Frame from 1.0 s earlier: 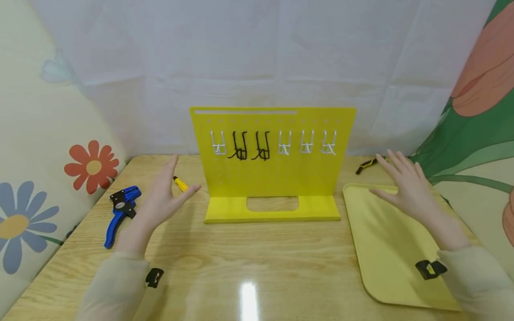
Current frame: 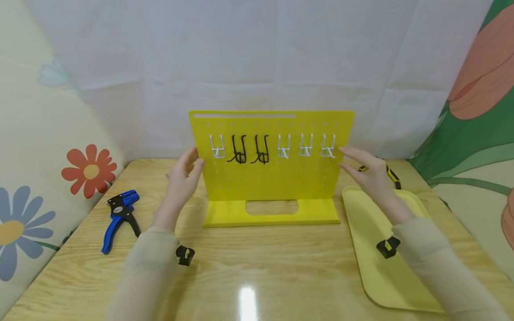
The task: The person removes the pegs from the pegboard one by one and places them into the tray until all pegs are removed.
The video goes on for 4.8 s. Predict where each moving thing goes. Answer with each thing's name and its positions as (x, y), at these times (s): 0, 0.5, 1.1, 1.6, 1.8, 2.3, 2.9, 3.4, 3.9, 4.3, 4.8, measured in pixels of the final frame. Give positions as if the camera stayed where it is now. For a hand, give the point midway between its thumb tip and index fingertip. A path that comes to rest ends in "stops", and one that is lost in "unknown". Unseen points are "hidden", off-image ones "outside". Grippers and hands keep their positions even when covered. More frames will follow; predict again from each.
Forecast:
white wire peg hook: (328, 148) (328, 148) (327, 146) (327, 146) (327, 146) (326, 146) (327, 147) (346, 150) (369, 184) (365, 202) (361, 203)
right hand: (322, 158) (314, 157) (312, 156) (310, 157) (308, 156) (307, 154) (309, 150) (329, 151) (354, 179) (349, 190) (345, 191)

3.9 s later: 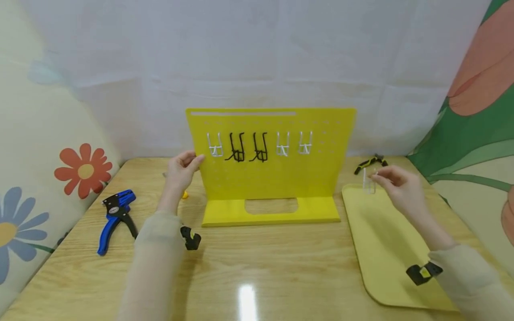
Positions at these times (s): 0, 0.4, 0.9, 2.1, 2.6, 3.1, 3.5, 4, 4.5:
white wire peg hook: (369, 182) (365, 200) (361, 202) stops
right hand: (354, 176) (348, 188) (345, 189) (339, 171) (309, 167) (295, 159) (291, 154) (287, 152) (287, 153)

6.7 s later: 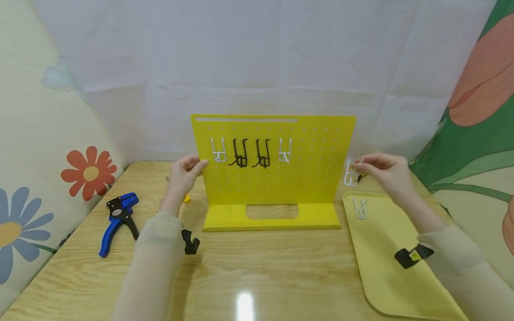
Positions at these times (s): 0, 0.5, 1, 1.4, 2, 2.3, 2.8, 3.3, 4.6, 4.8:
white wire peg hook: (352, 174) (384, 196) (384, 211) stops
right hand: (337, 164) (365, 185) (365, 199) (363, 200) (367, 190) (363, 182) (349, 169) (324, 166) (275, 164) (272, 163)

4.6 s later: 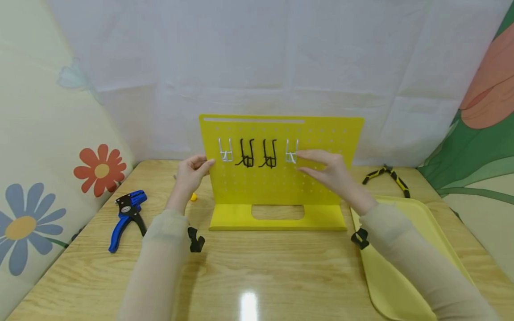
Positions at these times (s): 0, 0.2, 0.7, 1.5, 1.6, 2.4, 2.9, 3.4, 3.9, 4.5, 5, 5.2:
white wire peg hook: (291, 152) (291, 152) (291, 152) (290, 153) (291, 153) (302, 148) (337, 161) (373, 173) (403, 188) (410, 211) stops
right hand: (282, 164) (278, 163) (273, 162) (270, 164) (270, 163) (281, 155) (322, 156) (361, 163) (388, 177) (393, 197) (390, 200) (390, 200)

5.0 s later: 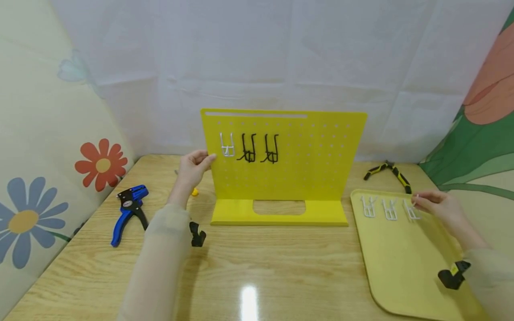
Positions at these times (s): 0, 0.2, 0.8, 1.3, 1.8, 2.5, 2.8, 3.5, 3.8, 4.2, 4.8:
right hand: (393, 197) (393, 197) (392, 190) (393, 177) (362, 162) (310, 162) (288, 162) (255, 162) (247, 163) stops

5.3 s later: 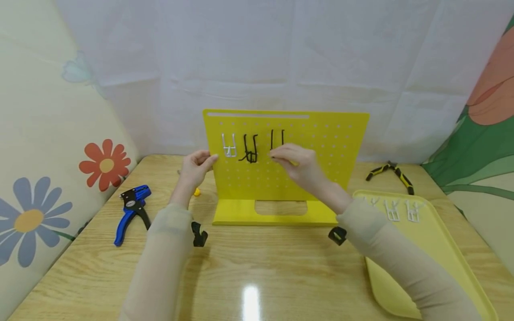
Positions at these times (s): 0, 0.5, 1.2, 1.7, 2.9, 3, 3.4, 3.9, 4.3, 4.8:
black wire peg hook: (277, 145) (299, 150) (354, 173) (384, 201) (376, 242) (379, 238) stops
right hand: (254, 158) (279, 153) (342, 166) (373, 191) (361, 223) (361, 222) (354, 203) (323, 178) (280, 177) (251, 173)

